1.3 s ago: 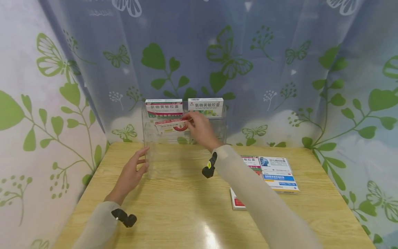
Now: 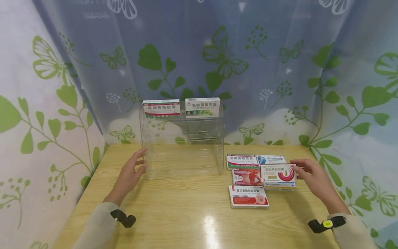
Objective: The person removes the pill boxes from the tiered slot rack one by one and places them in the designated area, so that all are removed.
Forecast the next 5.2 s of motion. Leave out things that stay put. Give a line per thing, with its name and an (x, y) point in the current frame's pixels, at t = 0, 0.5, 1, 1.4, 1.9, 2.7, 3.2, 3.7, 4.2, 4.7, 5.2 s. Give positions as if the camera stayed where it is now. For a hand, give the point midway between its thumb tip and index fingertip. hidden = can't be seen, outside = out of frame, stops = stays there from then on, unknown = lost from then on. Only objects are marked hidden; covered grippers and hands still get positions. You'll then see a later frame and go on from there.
white pill box with red swirl: (278, 174) (286, 199) (284, 198) (282, 196) (277, 197) stops
white pill box with green pictures: (203, 107) (203, 107) (203, 107) (203, 107) (203, 107) (203, 107) (203, 107) (200, 108) (205, 91) (236, 124) (261, 203)
right hand: (286, 161) (292, 184) (291, 191) (289, 191) (293, 180) (251, 122) (226, 103) (214, 102) (223, 85) (254, 117) (271, 185)

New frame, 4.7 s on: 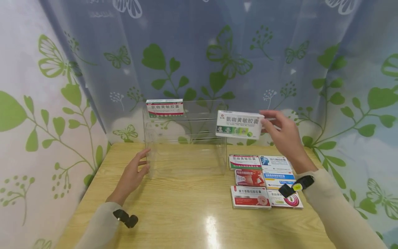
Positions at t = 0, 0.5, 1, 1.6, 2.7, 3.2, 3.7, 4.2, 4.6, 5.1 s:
white pill box with green pictures: (239, 124) (265, 204) (261, 222) (259, 221) (253, 221) stops
right hand: (257, 117) (274, 186) (271, 206) (268, 210) (271, 171) (251, 133) (223, 106) (192, 104) (179, 106) (179, 106)

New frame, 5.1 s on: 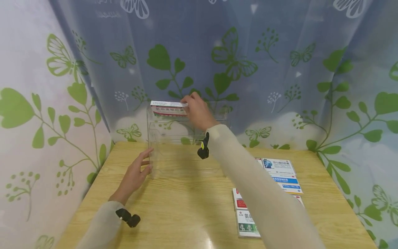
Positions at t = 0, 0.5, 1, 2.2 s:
white pill box with red and green bands: (170, 109) (197, 97) (255, 134) (300, 223)
right hand: (183, 106) (212, 91) (266, 123) (306, 203)

